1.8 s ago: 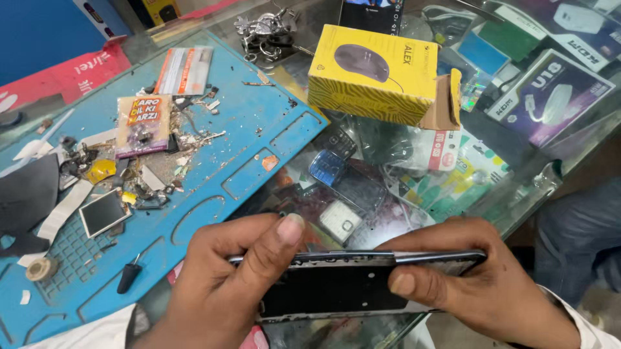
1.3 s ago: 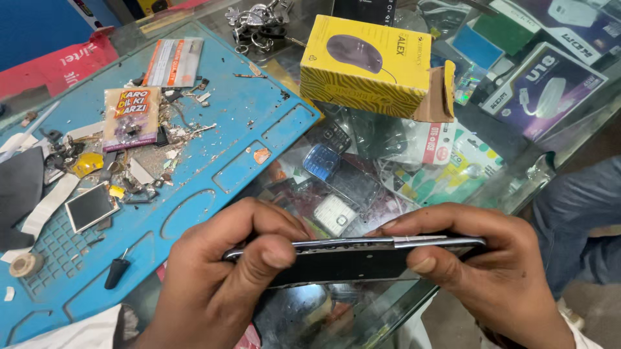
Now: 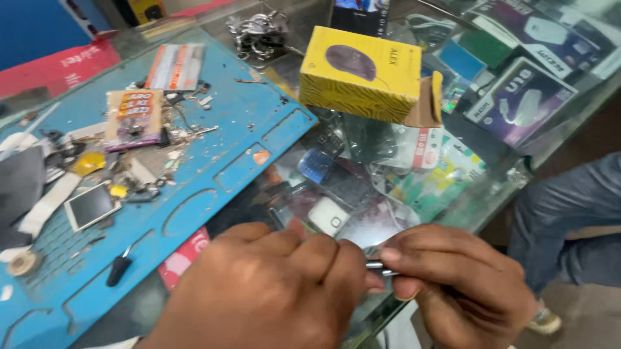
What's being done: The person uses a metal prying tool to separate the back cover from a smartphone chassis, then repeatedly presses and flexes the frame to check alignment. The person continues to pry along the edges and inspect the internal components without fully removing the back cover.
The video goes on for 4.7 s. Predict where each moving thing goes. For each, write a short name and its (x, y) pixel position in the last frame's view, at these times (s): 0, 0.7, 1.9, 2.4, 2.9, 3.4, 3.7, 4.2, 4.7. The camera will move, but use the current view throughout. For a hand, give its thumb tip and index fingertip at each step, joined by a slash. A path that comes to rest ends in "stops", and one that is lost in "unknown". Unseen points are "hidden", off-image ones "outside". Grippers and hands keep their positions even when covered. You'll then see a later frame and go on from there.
smartphone chassis: (376, 269) hidden (374, 215) (371, 217) (374, 218) (383, 243) (407, 224) (398, 221) (394, 219)
left hand: (357, 281)/(328, 272) (349, 253)/(345, 217) (291, 245)/(284, 154) (292, 242)/(287, 156) (304, 259)/(293, 154) (291, 250)/(294, 188) (290, 227)/(301, 237) (291, 234)/(302, 235) (291, 237)/(301, 239)
right hand: (395, 270)/(396, 249) (384, 249)/(376, 244) (502, 234)/(474, 177) (476, 261)/(472, 179) (480, 259)/(477, 177) (483, 296)/(454, 242) (476, 240)/(478, 208) (469, 230)/(473, 199) (465, 226)/(466, 196)

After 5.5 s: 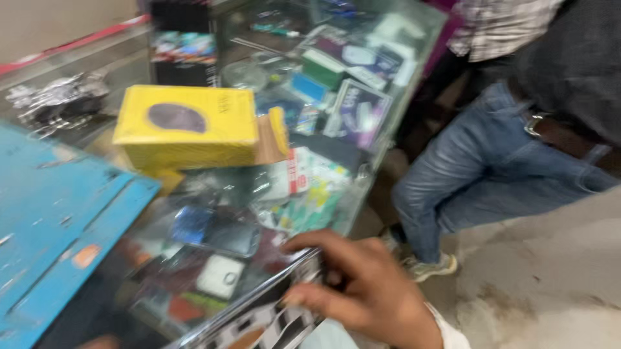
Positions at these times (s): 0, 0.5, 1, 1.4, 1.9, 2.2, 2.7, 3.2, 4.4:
smartphone chassis: (250, 318) (234, 291) (227, 291) (233, 284) (230, 285) (226, 288) (225, 288) (227, 286) (226, 347)
left hand: (182, 308)/(179, 294) (175, 291)/(159, 271) outside/(103, 289) outside/(97, 270) (85, 330)/(110, 273) (82, 326)/(118, 275) (83, 323)/(116, 273) (78, 323)/(119, 271) outside
right hand: (302, 296)/(299, 253) (275, 295)/(285, 268) (282, 263)/(287, 211) (292, 248)/(296, 205) (285, 244)/(289, 204) (279, 247)/(283, 207) (276, 245)/(279, 209) (280, 243)/(284, 208) (331, 340)/(312, 331)

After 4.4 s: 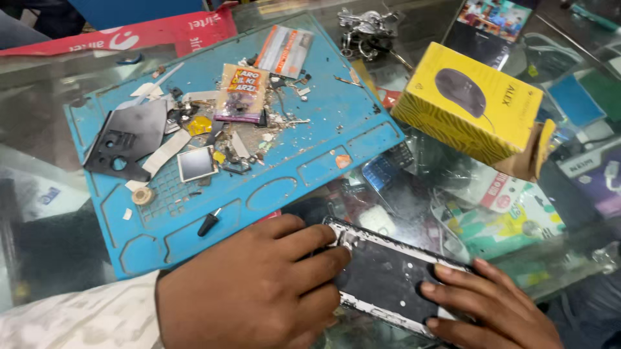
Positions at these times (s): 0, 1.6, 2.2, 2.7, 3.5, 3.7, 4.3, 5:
smartphone chassis: (393, 279) (391, 263) (391, 263) (391, 263) (391, 263) (391, 263) (391, 263) (395, 268)
metal tweezers: (569, 38) (569, 38) (569, 38) (569, 38) (569, 38) (580, 45) (580, 244) (344, 267)
left hand: (313, 324)/(318, 292) (279, 276)/(270, 254) (208, 260)/(214, 232) (218, 221)/(222, 198) (331, 292)/(353, 269) (326, 299)/(350, 268) (351, 295)/(390, 275) (344, 304)/(352, 274)

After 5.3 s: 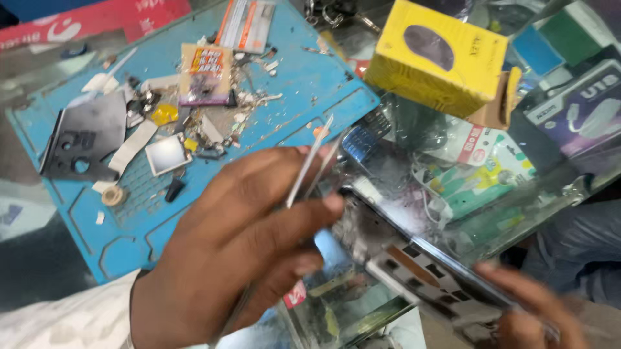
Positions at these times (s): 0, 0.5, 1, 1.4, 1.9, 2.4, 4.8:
smartphone chassis: (422, 271) (392, 250) (380, 250) (377, 249) (377, 251) (375, 254) hidden
metal tweezers: (286, 213) (325, 236) (296, 252) (305, 220) (309, 226) (354, 182) hidden
left hand: (308, 262)/(320, 211) (317, 286)/(325, 240) (363, 235)/(366, 209) (355, 212)/(356, 196) (363, 212)/(356, 199) (386, 191)/(366, 193) (330, 145)/(297, 195)
right hand: (479, 265)/(471, 222) (402, 313)/(420, 248) (388, 319)/(400, 262) (396, 304)/(398, 262) (406, 290)/(398, 265) (408, 284)/(395, 263) unknown

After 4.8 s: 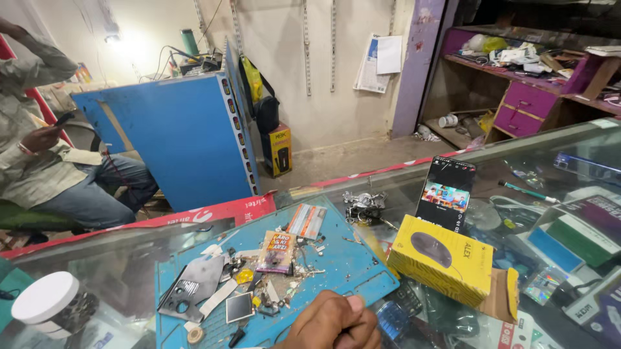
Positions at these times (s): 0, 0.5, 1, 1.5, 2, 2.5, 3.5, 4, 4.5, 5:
left hand: (361, 300)/(336, 337) (347, 309)/(347, 331) (373, 319)/outside (372, 288)/outside (384, 291)/outside (378, 321)/outside (370, 319)/outside outside outside outside

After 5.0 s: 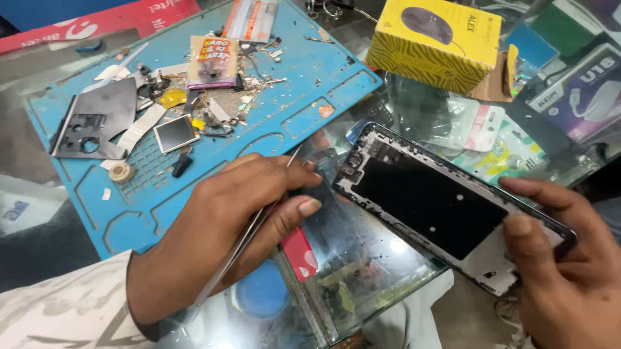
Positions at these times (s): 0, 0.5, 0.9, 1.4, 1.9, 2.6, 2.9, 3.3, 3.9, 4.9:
smartphone chassis: (449, 208) (432, 210) (396, 201) (401, 198) (377, 199) (376, 200) stops
metal tweezers: (244, 238) (257, 239) (256, 231) (234, 232) (268, 250) (289, 261) (242, 238) (267, 260) (259, 258) (282, 250)
left hand: (311, 212)/(310, 181) (311, 225)/(316, 196) (308, 216)/(311, 181) (284, 200)/(281, 184) (330, 233)/(319, 226) (313, 259)/(302, 252) (326, 196)/(308, 188) (305, 245)/(292, 238) (315, 237)/(303, 231) (322, 241)/(308, 237)
right hand: (511, 223)/(516, 194) (478, 225)/(495, 193) (429, 222)/(434, 204) (411, 237)/(377, 181) (398, 263)/(350, 192) (396, 269)/(352, 191) stops

